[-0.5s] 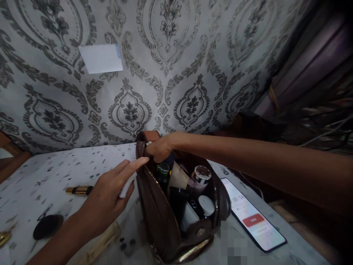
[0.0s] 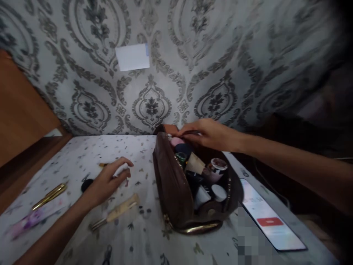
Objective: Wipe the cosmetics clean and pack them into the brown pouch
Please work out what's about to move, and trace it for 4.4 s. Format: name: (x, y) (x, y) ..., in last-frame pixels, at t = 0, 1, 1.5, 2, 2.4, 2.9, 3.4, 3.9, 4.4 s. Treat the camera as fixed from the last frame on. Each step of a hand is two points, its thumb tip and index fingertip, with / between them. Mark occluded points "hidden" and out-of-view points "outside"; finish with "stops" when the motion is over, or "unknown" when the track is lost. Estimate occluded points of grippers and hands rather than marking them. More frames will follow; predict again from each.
white wipe: (120, 170) (75, 194) outside outside outside outside outside outside outside
round cosmetic jar with black lid: (87, 185) (106, 213) (119, 233) (107, 261) (125, 259) (117, 261) (107, 258) (127, 231) (127, 238)
left hand: (130, 170)/(134, 169) (90, 195)/(93, 184) outside/(110, 252) (97, 243)/(101, 252) outside outside (103, 249)/(103, 239) (107, 237)/(124, 244) (103, 257)/(127, 244)

